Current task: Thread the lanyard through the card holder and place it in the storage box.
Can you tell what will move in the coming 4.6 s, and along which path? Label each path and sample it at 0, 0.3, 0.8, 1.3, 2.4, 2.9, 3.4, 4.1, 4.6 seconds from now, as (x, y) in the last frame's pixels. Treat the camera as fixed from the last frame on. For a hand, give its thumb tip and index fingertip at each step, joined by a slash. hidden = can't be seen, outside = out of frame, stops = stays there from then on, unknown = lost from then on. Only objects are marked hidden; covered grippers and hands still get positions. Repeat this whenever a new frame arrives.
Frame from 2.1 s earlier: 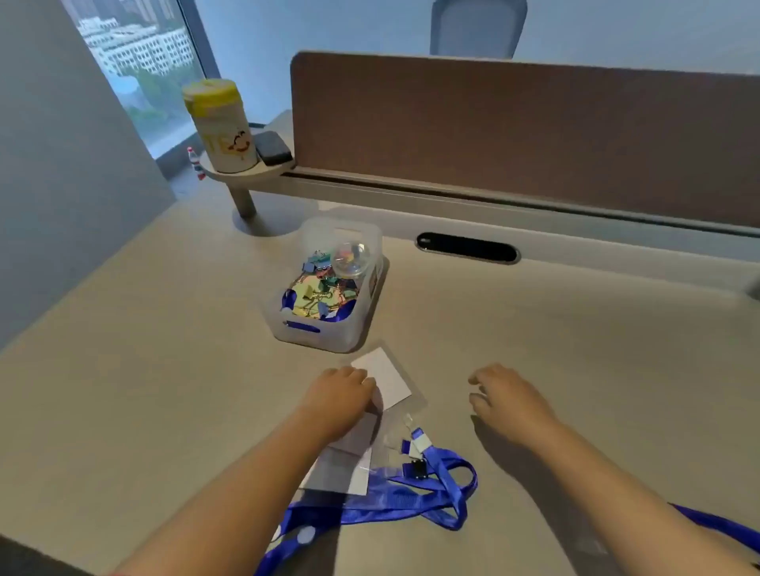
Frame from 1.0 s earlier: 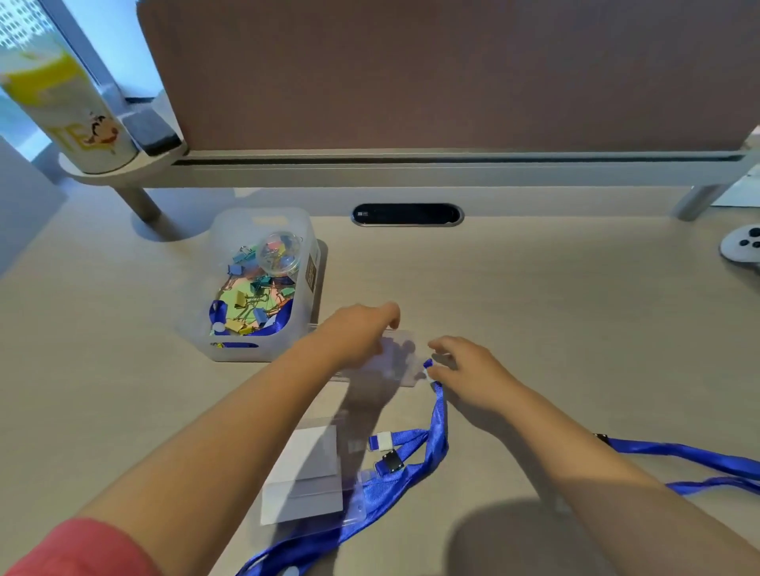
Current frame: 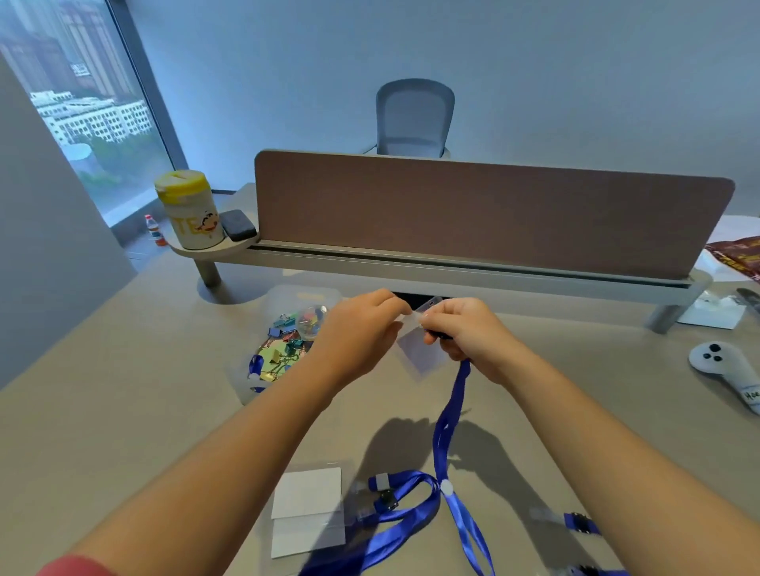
clear card holder with white card: (420, 348) (395, 349) (374, 373) (362, 380) (382, 347) (382, 369) (405, 369) (396, 325) (395, 296)
blue lanyard: (444, 439) (465, 447) (467, 451) (435, 455) (437, 456) (434, 452) (430, 448) (415, 431) (457, 430)
left hand: (394, 336)/(399, 323) (399, 341)/(395, 323) (391, 309)/(395, 292) (393, 354)/(383, 335) (406, 312)/(396, 302) (396, 297)/(392, 302) (385, 280)/(394, 295) (403, 319)/(390, 274) (386, 297)/(384, 308)
right hand: (420, 319)/(418, 333) (412, 319)/(415, 329) (410, 312)/(404, 325) (402, 320)/(400, 340) (405, 315)/(402, 334) (397, 305)/(391, 322) (401, 283)/(396, 300) (407, 287)/(397, 299) (415, 290)/(413, 301)

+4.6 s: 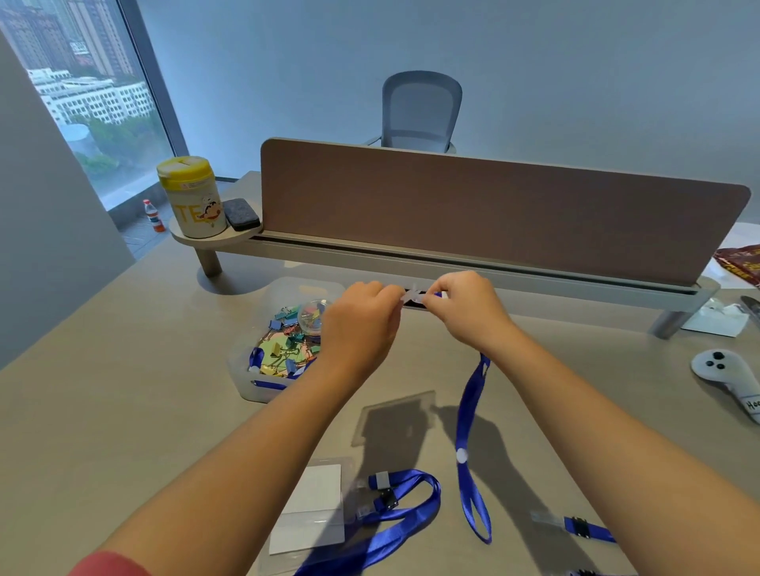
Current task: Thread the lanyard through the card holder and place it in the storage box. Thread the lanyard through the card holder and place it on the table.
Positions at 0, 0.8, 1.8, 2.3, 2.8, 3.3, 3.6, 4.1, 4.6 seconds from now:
clear card holder with white card: (405, 295) (397, 365) (298, 358) (212, 356) (359, 338) (525, 425) (525, 429) (512, 411) (531, 379)
blue lanyard: (463, 433) (452, 444) (372, 340) (302, 360) (290, 357) stops
blue lanyard: (590, 530) (590, 530) (590, 530) (590, 530) (590, 530) outside outside (755, 488) outside
left hand: (396, 296)/(392, 307) (389, 349)/(391, 346) (286, 312)/(290, 314) (198, 311)/(206, 314) (349, 319)/(356, 316) (513, 415)/(520, 405) (511, 415)/(516, 407) (499, 367)/(508, 364) (519, 330)/(517, 319)
right hand: (425, 289)/(422, 300) (449, 375)/(462, 361) (361, 304)/(355, 317) (305, 342)/(300, 328) (420, 370)/(420, 356) (563, 526)/(560, 501) (565, 509)/(564, 498) (576, 378)/(556, 372) (560, 320)/(549, 316)

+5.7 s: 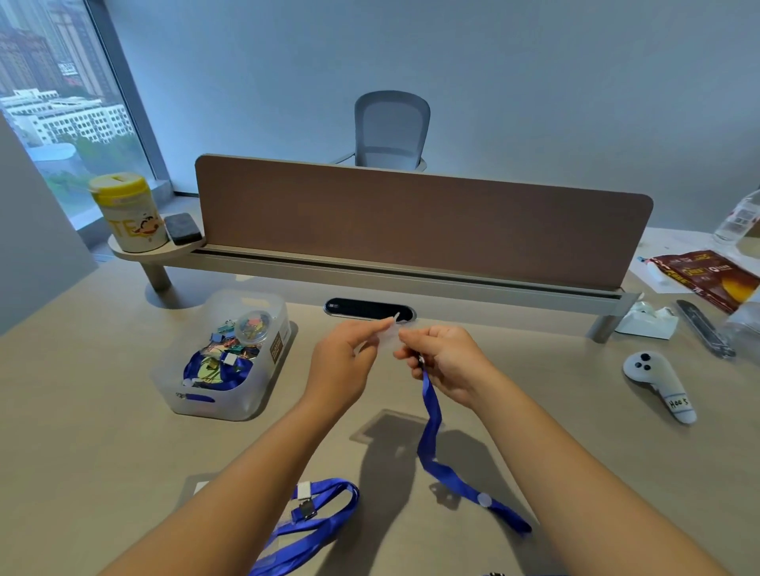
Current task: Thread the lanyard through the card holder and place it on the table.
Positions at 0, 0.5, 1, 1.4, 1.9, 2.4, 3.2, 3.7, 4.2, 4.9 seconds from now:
clear card holder with white card: (386, 335) (325, 311) (360, 340) (356, 350) (351, 348) (339, 314) (357, 297) (387, 282) (329, 340) (317, 355)
blue lanyard: (430, 457) (421, 448) (409, 454) (415, 455) (408, 450) (387, 444) (443, 421) (538, 284) (473, 361) (478, 372)
left hand: (372, 330)/(385, 305) (342, 354)/(361, 339) (360, 329)/(364, 328) (362, 331)/(355, 334) (363, 328)/(351, 338) (340, 319)/(349, 334) (367, 303)/(369, 308) (391, 293)/(398, 298) (333, 351)/(337, 353) (287, 443)/(282, 424)
right hand: (395, 335)/(393, 342) (368, 334)/(363, 347) (366, 335)/(355, 346) (365, 333)/(359, 350) (360, 328)/(354, 345) (389, 325)/(373, 332) (449, 314)/(449, 305) (522, 275)/(513, 269) (442, 355)/(432, 354) (382, 419)/(386, 418)

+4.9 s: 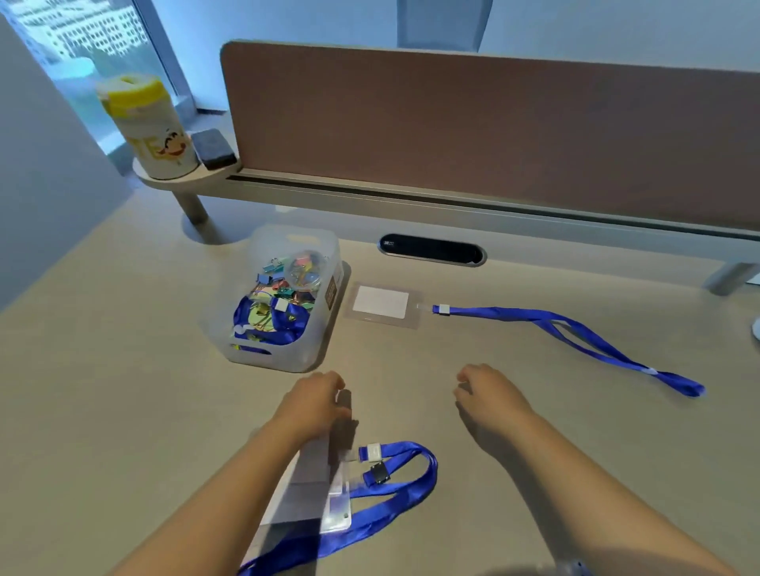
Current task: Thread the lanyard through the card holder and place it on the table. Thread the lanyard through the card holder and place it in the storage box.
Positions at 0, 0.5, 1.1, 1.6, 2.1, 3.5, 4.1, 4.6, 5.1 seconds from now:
clear card holder with white card: (318, 461) (300, 484) (339, 409) (383, 410) (386, 381) (392, 451) (392, 436) (394, 343) (405, 314)
blue lanyard: (404, 496) (404, 496) (409, 488) (412, 465) (415, 476) (420, 469) (421, 464) (427, 449) (465, 453)
left hand: (351, 403)/(343, 380) (304, 463)/(304, 418) (331, 364)/(347, 355) (391, 369)/(388, 327) (384, 338)/(401, 317) (406, 337)/(396, 333) (388, 317)/(401, 343) (408, 324)/(409, 306) (386, 298)/(386, 294)
right hand: (459, 383)/(460, 378) (446, 424)/(446, 408) (394, 399)/(387, 401) (403, 353)/(387, 368) (410, 345)/(406, 351) (405, 341)/(398, 364) (406, 311)/(400, 318) (419, 310)/(410, 324) (440, 301)/(446, 322)

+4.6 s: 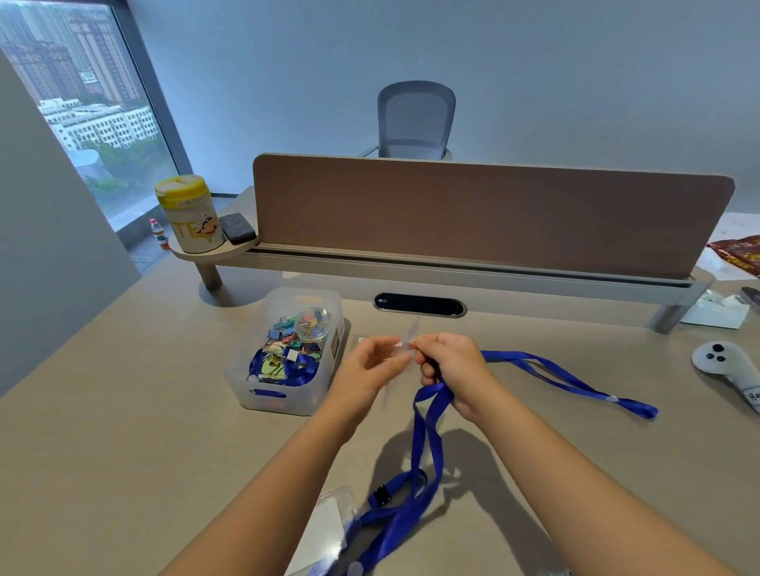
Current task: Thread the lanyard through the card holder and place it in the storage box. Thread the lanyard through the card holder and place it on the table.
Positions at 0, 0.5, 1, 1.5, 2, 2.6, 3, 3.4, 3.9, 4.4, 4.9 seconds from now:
clear card holder with white card: (400, 354) (406, 331) (394, 352) (381, 431) (381, 415) (268, 370) (234, 379) (391, 367) (533, 476) (543, 486) (537, 474)
blue lanyard: (427, 457) (459, 454) (461, 456) (441, 512) (464, 449) (324, 317) (293, 354) (283, 345) stops
left hand: (407, 350)/(407, 339) (389, 331)/(388, 330) (379, 339)/(380, 343) (373, 417)/(373, 413) (373, 400)/(371, 393) (253, 345)/(261, 348) (221, 351)/(228, 354) (377, 366)/(379, 369) (519, 469)/(527, 464) (525, 479)/(523, 476) (522, 445)/(537, 436)
right hand: (415, 341)/(408, 350) (430, 332)/(435, 346) (474, 328)/(459, 314) (450, 522)/(443, 469) (463, 431)/(458, 433) (344, 297)/(342, 290) (304, 350)/(301, 334) (456, 386)/(452, 373) (581, 566)/(590, 548) (604, 527)/(600, 530) (580, 433)/(560, 408)

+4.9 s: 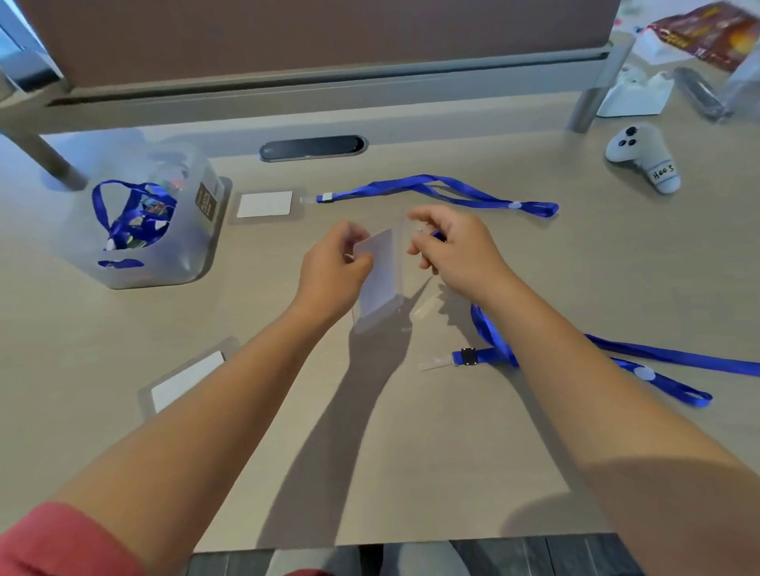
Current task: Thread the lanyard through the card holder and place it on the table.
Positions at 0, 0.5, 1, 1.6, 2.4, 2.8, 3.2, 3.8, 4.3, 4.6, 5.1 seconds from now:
clear card holder with white card: (378, 276) (315, 315) (261, 351) (149, 335) (193, 361) (209, 375) (208, 385) (206, 381) (183, 345) (202, 324) (224, 233)
blue lanyard: (499, 342) (416, 413) (332, 530) (307, 517) (290, 495) (302, 492) (292, 492) (277, 502) (276, 487) (288, 465) (324, 416)
left hand: (362, 251)/(374, 238) (301, 305)/(314, 275) (234, 378)/(248, 353) (226, 379)/(221, 358) (191, 361)/(197, 333) (193, 359)/(198, 345) (175, 358)/(178, 341) (172, 351)/(175, 339) (158, 330)/(198, 383) (194, 323)/(224, 330) (233, 238)/(238, 235)
right hand: (417, 224)/(405, 206) (329, 308)/(333, 324) (251, 373)/(243, 407) (202, 357)/(223, 383) (197, 365)/(191, 354) (204, 362)/(202, 361) (190, 357)/(188, 356) (174, 356)/(177, 356) (195, 323)/(179, 353) (242, 318)/(224, 337) (280, 326)/(257, 307)

